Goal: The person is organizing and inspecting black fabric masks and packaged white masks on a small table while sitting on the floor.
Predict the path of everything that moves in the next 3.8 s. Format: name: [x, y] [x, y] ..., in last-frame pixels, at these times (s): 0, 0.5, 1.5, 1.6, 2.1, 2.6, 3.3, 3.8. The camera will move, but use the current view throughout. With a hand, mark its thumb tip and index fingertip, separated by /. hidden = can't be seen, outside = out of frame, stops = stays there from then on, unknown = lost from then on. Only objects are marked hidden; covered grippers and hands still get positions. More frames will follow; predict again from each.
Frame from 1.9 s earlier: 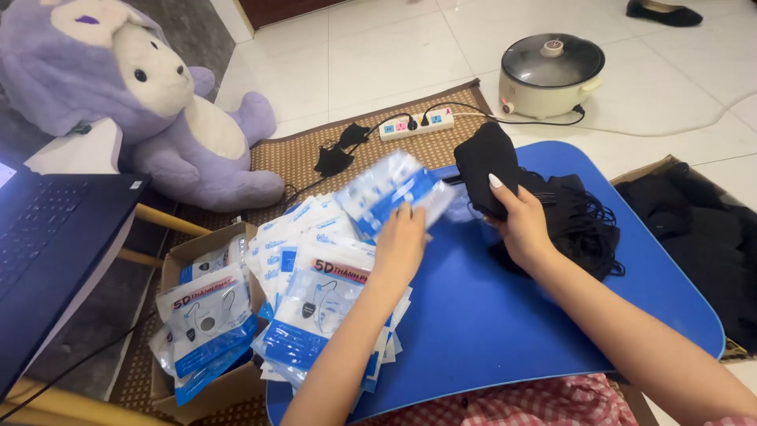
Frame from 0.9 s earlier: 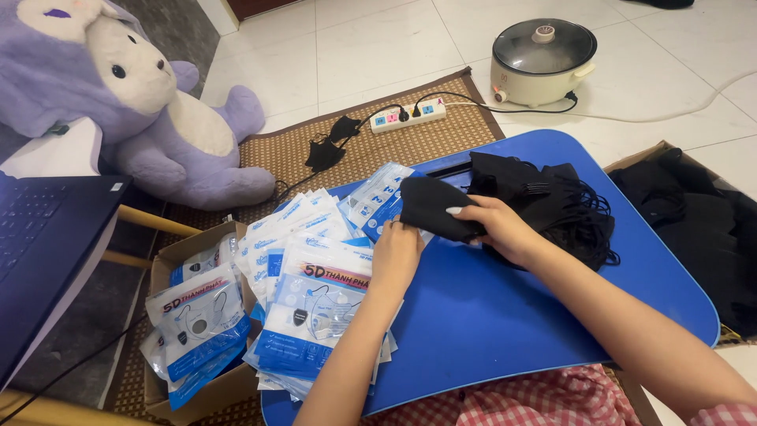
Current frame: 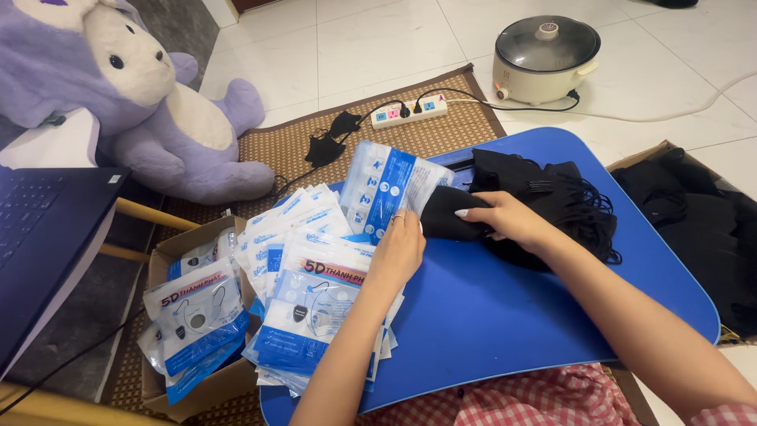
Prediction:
blue and white plastic mask pouch: [390, 189] [403, 204] [416, 189] [415, 180] [407, 194] [418, 178] [155, 261] [197, 279]
left hand: [420, 229]/[417, 223] [439, 235]/[438, 235] [421, 230]/[421, 197] [403, 216]/[407, 190] [387, 182]/[376, 191] [416, 208]/[411, 196] [158, 277]/[142, 278] [234, 290]/[201, 275]
right hand: [461, 218]/[458, 209] [444, 232]/[433, 203] [455, 205]/[444, 195] [470, 190]/[463, 165] [453, 202]/[449, 191] [452, 201]/[450, 187] [472, 188]/[458, 180] [472, 194]/[456, 184]

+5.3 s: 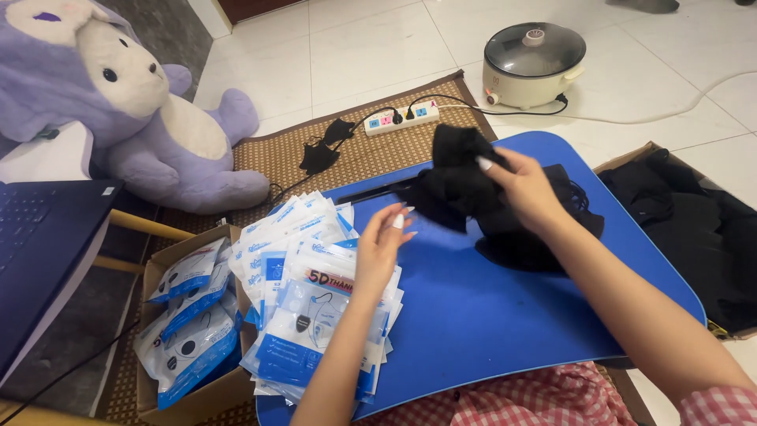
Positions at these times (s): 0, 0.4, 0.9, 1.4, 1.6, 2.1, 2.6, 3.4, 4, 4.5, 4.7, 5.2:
black fabric mask: [461, 151] [450, 174] [483, 148] [439, 186] [423, 211] [406, 216] [425, 210] [342, 203] [349, 201] [357, 204] stops
black fabric mask: hidden hidden hidden hidden hidden hidden hidden [430, 239] [452, 165] [442, 153] [432, 169] [435, 171]
small bunch of black masks: [440, 199] [438, 242] [421, 244] stops
left hand: [401, 224]/[400, 204] [411, 224]/[401, 205] [392, 223]/[389, 206] [392, 218]/[396, 202] [411, 225]/[414, 213] [392, 227]/[415, 222] [388, 229]/[350, 186] [341, 225]/[347, 218] [345, 224]/[346, 215] [353, 217]/[355, 209] [355, 222]/[355, 214] [357, 219]/[361, 213]
right hand: [481, 167]/[479, 153] [482, 162]/[467, 157] [503, 144]/[487, 141] [446, 187]/[446, 178] [433, 206]/[430, 206] [457, 182]/[440, 162] [438, 208]/[432, 198] [428, 258]/[416, 226] [476, 163]/[466, 155] [455, 190]/[451, 167] [455, 178]/[459, 170] [469, 165]/[470, 145]

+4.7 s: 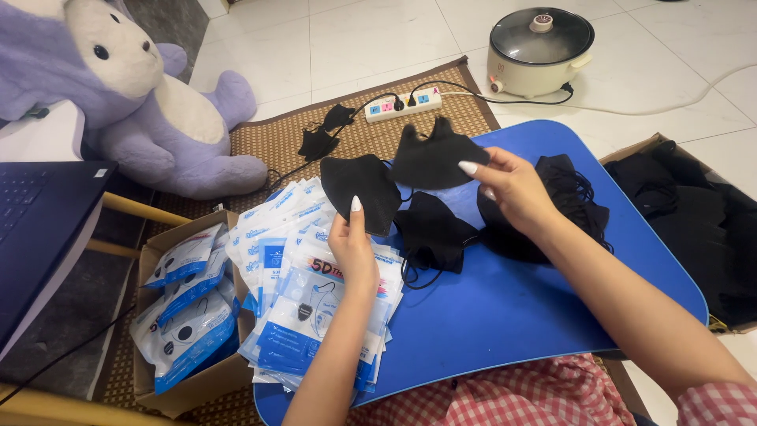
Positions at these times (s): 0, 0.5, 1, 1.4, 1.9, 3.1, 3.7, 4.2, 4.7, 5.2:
black fabric mask: [360, 192] [361, 193] [361, 192] [361, 193] [406, 201] [346, 192] [353, 191] stops
black fabric mask: [438, 157] [441, 160] [454, 137] [451, 138] [458, 219] hidden hidden hidden hidden hidden
left hand: [357, 211]/[357, 202] [359, 208]/[363, 202] [357, 208]/[364, 204] [358, 207]/[365, 202] [393, 214]/[408, 219] [342, 207]/[345, 202] [346, 203]/[347, 198] stops
right hand: [462, 167]/[466, 159] [477, 153]/[478, 132] [488, 146]/[493, 159] [482, 150]/[482, 131] [463, 174]/[460, 167] [433, 239]/[419, 219] [431, 233]/[418, 217] [435, 225]/[423, 217] [443, 238]/[443, 208] [447, 236]/[445, 207]

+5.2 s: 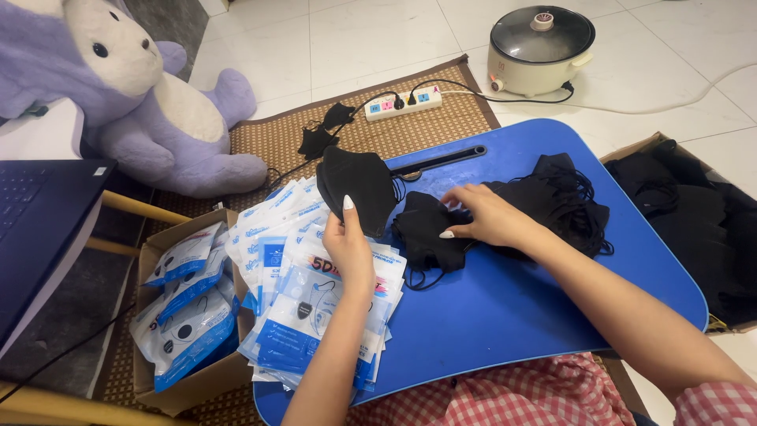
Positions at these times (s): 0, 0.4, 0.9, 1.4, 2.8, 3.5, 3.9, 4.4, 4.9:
black fabric mask: [356, 189] [356, 190] [357, 190] [356, 190] [356, 190] [359, 188] [362, 188] [369, 186] [374, 179]
black fabric mask: hidden [434, 227] [445, 213] [434, 220] [485, 118] [450, 146] [450, 155] [451, 152] [418, 185]
left hand: [348, 203]/[351, 198] [350, 205]/[353, 200] [348, 205]/[352, 200] [347, 204]/[349, 198] [348, 205]/[350, 199] [353, 209]/[358, 205] [356, 208]/[359, 204] [364, 205]/[371, 202] [383, 207]/[390, 205]
right hand: [447, 235]/[446, 205] [449, 226]/[449, 209] [458, 189]/[447, 170] [452, 202]/[441, 187] [502, 140]/[509, 131] [476, 160]/[488, 131] [469, 172]/[498, 116] [464, 169]/[461, 163] [442, 184]/[440, 183]

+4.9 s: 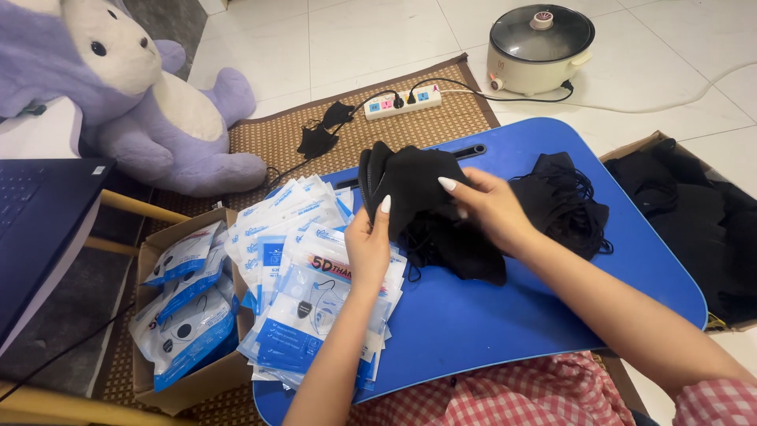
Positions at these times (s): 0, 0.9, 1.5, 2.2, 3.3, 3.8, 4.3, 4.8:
black fabric mask: [374, 178] [377, 184] [349, 191] [353, 191] [363, 188] [350, 189] stops
black fabric mask: hidden hidden [441, 208] [459, 152] [395, 187] hidden hidden hidden
black fabric mask: hidden hidden hidden hidden hidden [453, 232] [460, 236] [434, 181]
left hand: [383, 205]/[390, 203] [388, 201]/[374, 168] [360, 197]/[349, 187] [362, 200]/[351, 190] [384, 201]/[374, 185] [357, 198]/[344, 188] stops
right hand: [442, 183]/[440, 181] [429, 216]/[438, 213] [453, 198]/[453, 178] [498, 146]/[489, 153] [434, 202]/[438, 207] [449, 240]/[452, 202] [456, 196]/[457, 181] [463, 175]/[459, 177]

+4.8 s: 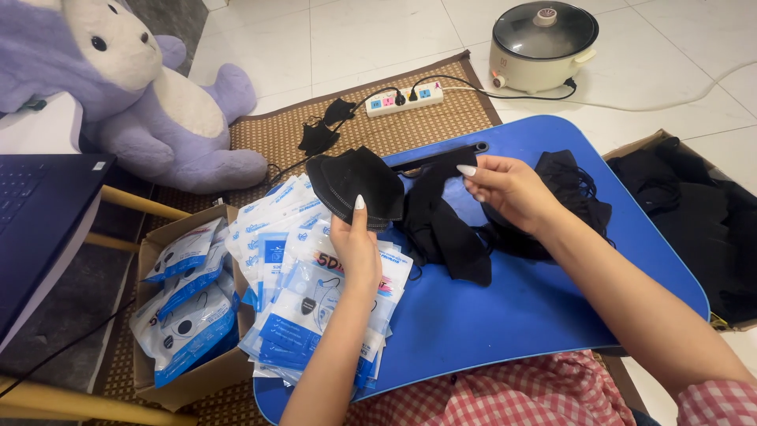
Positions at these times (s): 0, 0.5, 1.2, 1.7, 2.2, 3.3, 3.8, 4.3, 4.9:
black fabric mask: [355, 187] [361, 188] [405, 186] [386, 183] [374, 189] [372, 189] [373, 189] stops
black fabric mask: [438, 180] [452, 143] [429, 176] hidden hidden hidden hidden hidden hidden
black fabric mask: [464, 248] [464, 248] [464, 248] [464, 248] [467, 246] [442, 202] [438, 179] [447, 181] [443, 164]
left hand: [360, 198]/[345, 189] [366, 194]/[356, 184] [412, 194]/[418, 190] [388, 189]/[391, 183] [376, 197]/[377, 189] [374, 199]/[375, 189] [375, 196]/[378, 188] [378, 197]/[380, 189] [379, 194]/[381, 205]
right hand: [467, 173]/[463, 176] [487, 147]/[498, 143] [461, 218]/[439, 179] [467, 189]/[475, 163] [450, 233]/[451, 204] [478, 172]/[463, 164] [485, 164]/[472, 144] [489, 150]/[495, 154] [479, 158]/[490, 159]

